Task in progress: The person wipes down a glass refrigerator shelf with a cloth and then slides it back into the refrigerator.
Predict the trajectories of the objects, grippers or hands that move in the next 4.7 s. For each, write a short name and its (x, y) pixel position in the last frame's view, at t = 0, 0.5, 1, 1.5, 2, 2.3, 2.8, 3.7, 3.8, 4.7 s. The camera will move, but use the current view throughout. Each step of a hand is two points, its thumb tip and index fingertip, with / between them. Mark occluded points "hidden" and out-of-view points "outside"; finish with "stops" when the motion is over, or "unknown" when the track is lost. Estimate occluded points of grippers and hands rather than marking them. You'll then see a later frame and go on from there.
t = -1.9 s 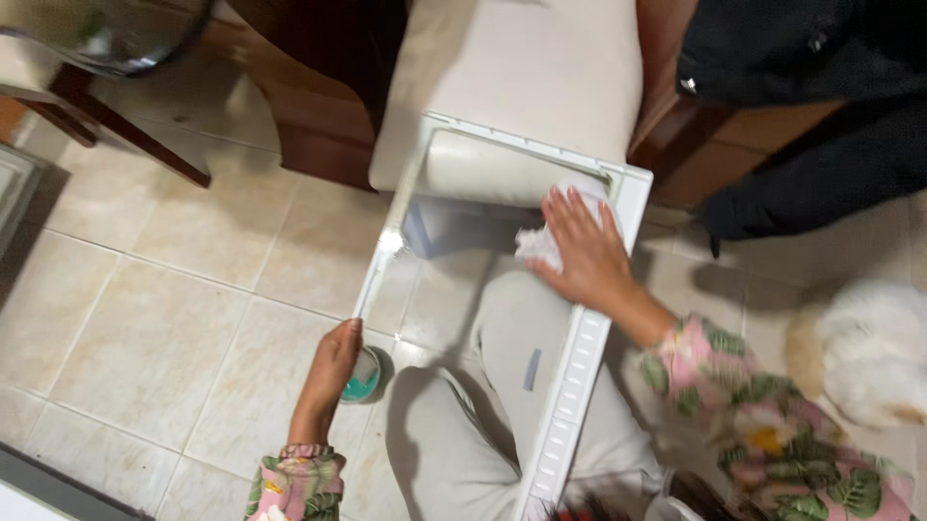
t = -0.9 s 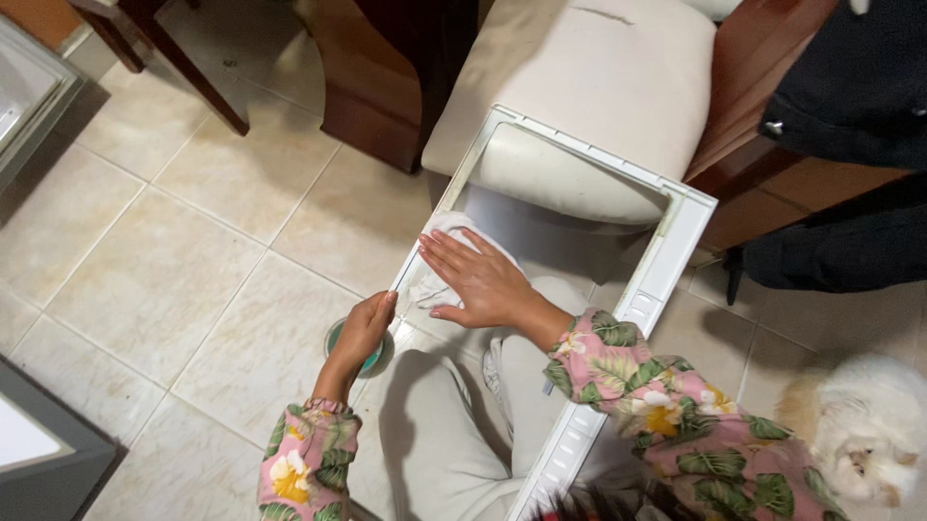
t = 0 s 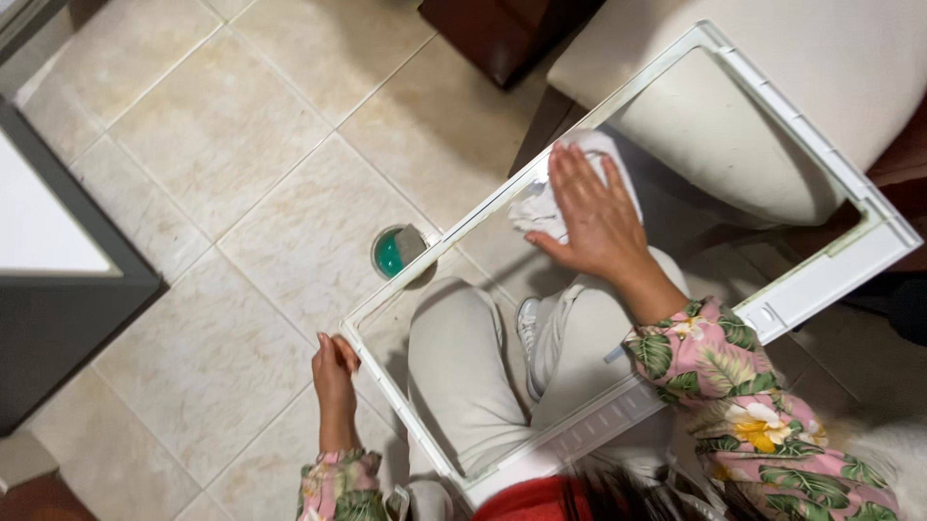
glass refrigerator shelf with white frame: (616, 268) (609, 262) (597, 273) (593, 264) (591, 273) (583, 272) (589, 267) (614, 272) (612, 272) (583, 275)
white cleaning cloth: (575, 188) (586, 180) (374, 344) (469, 428) (693, 280) (759, 162) (534, 205) (473, 427) (477, 427) (672, 280)
left hand: (318, 330)/(352, 361) (327, 326)/(361, 346) (318, 334)/(356, 344) (333, 327)/(351, 357) (336, 322)/(365, 328) (335, 319)/(360, 335) (331, 323)/(352, 351) (343, 319)/(365, 344) (339, 315)/(361, 340) (339, 315)/(360, 329)
right hand: (526, 238)/(548, 158) (527, 215)/(567, 148) (368, 398)/(347, 336) (465, 479)/(436, 417) (619, 311)/(659, 243) (707, 173)/(745, 116) (494, 249)/(504, 175) (474, 464)/(450, 441) (489, 438)/(466, 420) (622, 313)/(656, 257)

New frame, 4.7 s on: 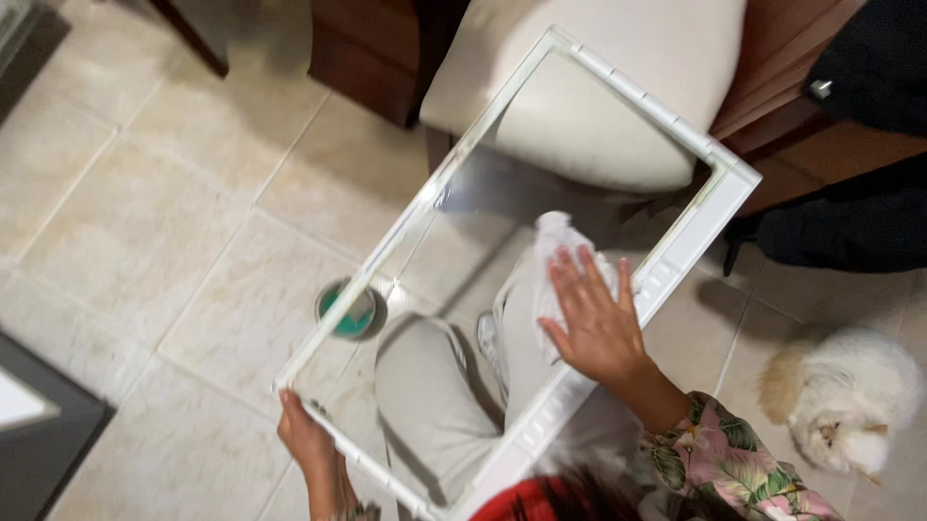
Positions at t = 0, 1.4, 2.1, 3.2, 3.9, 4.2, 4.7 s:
white cleaning cloth: (569, 275) (319, 365) (550, 316) (318, 408) (451, 381) (459, 348) (601, 169)
left hand: (284, 393)/(310, 400) (274, 405)/(310, 394) (288, 398)/(311, 414) (271, 414)/(293, 397) (270, 397)/(301, 415) (276, 397)/(306, 413) (280, 396)/(304, 411)
right hand: (538, 316)/(550, 258) (328, 403)/(293, 362) (524, 344)/(523, 292) (329, 444)/(288, 406) (518, 348)/(498, 274) (450, 424)/(431, 344) (540, 202)/(575, 131)

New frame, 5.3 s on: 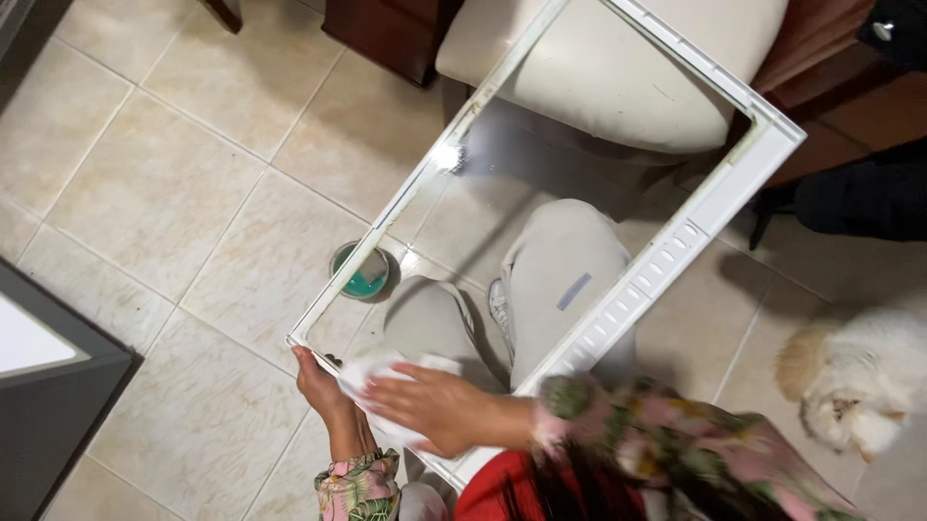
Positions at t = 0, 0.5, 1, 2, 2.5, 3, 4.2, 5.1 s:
glass refrigerator shelf with white frame: (539, 239) (530, 236) (523, 248) (548, 232) (533, 236) (518, 236) (521, 238) (476, 217)
white cleaning cloth: (394, 394) (660, 173) (548, 109) (493, 325) (725, 116) (529, 277) (672, 280) (513, 195)
left hand: (297, 347)/(322, 343) (294, 342)/(321, 356) (293, 348)/(320, 369) (309, 339)/(334, 336) (305, 338)/(323, 326) (296, 341)/(317, 331) (293, 324)/(319, 331) (489, 327)/(468, 320)
right hand: (406, 449)/(364, 402) (596, 227)/(626, 159) (505, 144)/(524, 59) (499, 377)/(469, 326) (676, 136)/(705, 76) (500, 316)/(499, 253) (653, 240)/(660, 247) (498, 170)/(522, 195)

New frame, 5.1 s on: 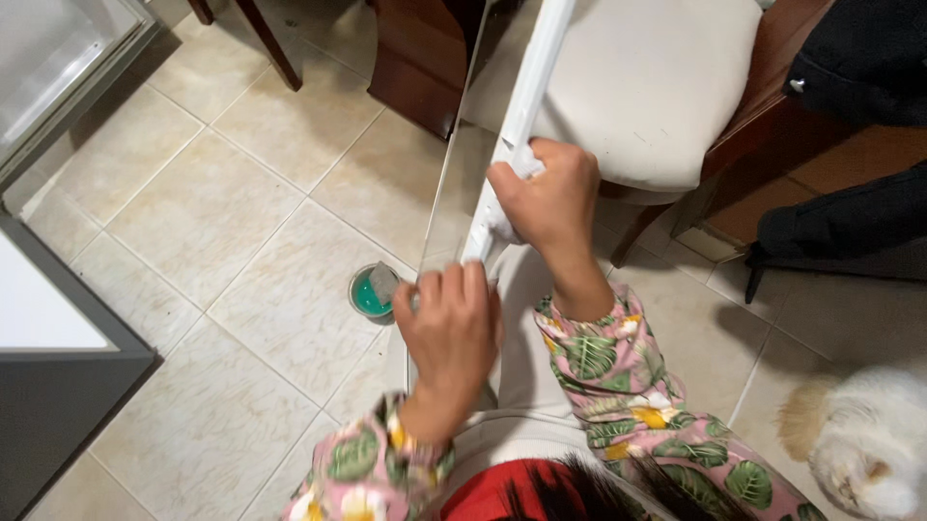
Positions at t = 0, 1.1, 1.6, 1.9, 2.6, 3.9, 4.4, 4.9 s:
glass refrigerator shelf with white frame: (485, 203) (380, 246) (425, 242) (466, 258) (478, 280) (485, 279) (501, 267) (504, 278)
white cleaning cloth: (514, 188) (427, 268) (539, 338) (559, 362) (666, 183) (528, 108) (427, 287) (457, 308)
left hand: (490, 297)/(472, 288) (338, 269)/(321, 309) (305, 221)/(285, 256) (373, 195)/(356, 224) (400, 201)/(394, 227) (402, 210)/(385, 235) (406, 218)/(406, 241) (404, 208)/(402, 234)
right hand: (504, 168)/(521, 188) (436, 230)/(424, 249) (551, 293)/(538, 303) (576, 320)/(562, 341) (656, 191)/(663, 170) (488, 125)/(493, 87) (400, 323)/(381, 295) (374, 471)/(371, 468)

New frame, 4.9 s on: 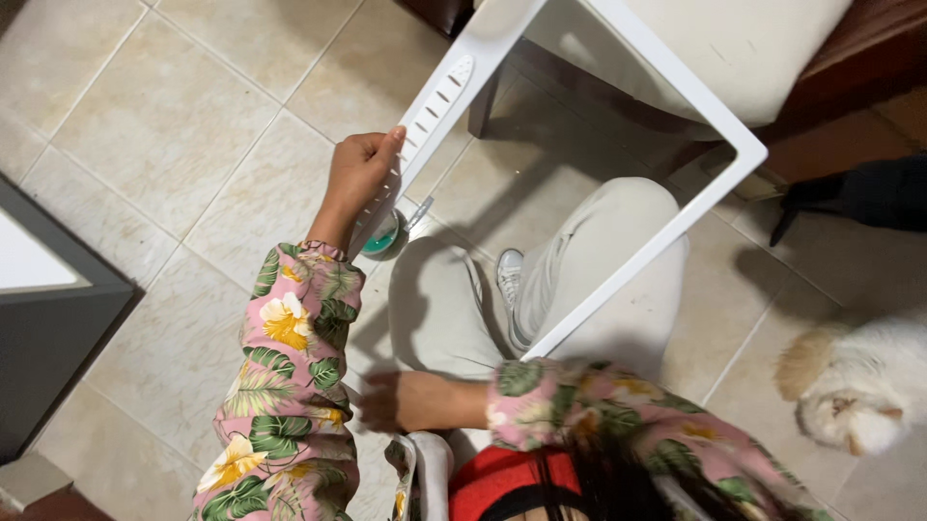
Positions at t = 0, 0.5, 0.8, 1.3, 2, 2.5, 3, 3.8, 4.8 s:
glass refrigerator shelf with white frame: (519, 224) (498, 238) (496, 235) (494, 241) (478, 243) (470, 247) (470, 238) (508, 241) (474, 241)
white cleaning cloth: (465, 263) (510, 301) (600, 29) (468, 254) (570, 189) (500, 290) (629, 242) (677, 152) (626, 150)
left hand: (400, 135)/(398, 167) (389, 140)/(380, 178) (390, 135)/(382, 176) (391, 148)/(386, 180) (380, 150)/(373, 187) (369, 150)/(366, 183) (373, 148)/(369, 181) (396, 145)/(379, 182) (336, 417)/(353, 430)
right hand: (374, 425)/(371, 421) (525, 305)/(511, 315) (559, 56)/(544, 17) (454, 285)/(426, 270) (554, 214)/(539, 186) (531, 304)/(506, 300) (603, 251)/(590, 234) (622, 178)/(630, 128) (589, 170)/(589, 128)

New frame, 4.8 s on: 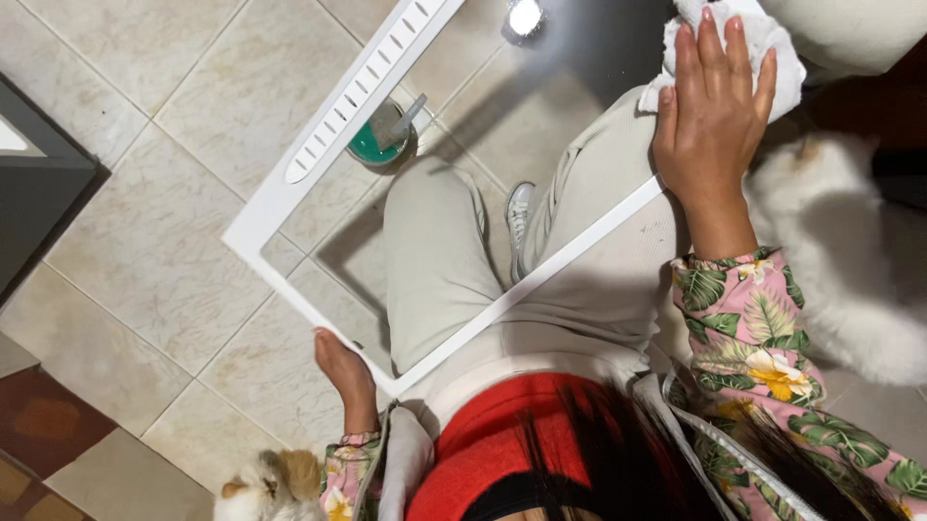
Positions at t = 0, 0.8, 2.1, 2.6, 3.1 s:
glass refrigerator shelf with white frame: (492, 159) (463, 158) (481, 144) (483, 164) (472, 162)
white cleaning cloth: (724, 61) (416, 300) (413, 329) (428, 97) (370, 378)
left hand: (322, 329)/(338, 344) (277, 346)/(305, 354) (297, 344)/(325, 345) (324, 346)/(326, 352) (298, 344)/(318, 351)
right hand: (668, 82)/(682, 25) (401, 360)/(373, 320) (411, 325)/(394, 320) (410, 152)/(391, 126) (401, 391)/(370, 413)

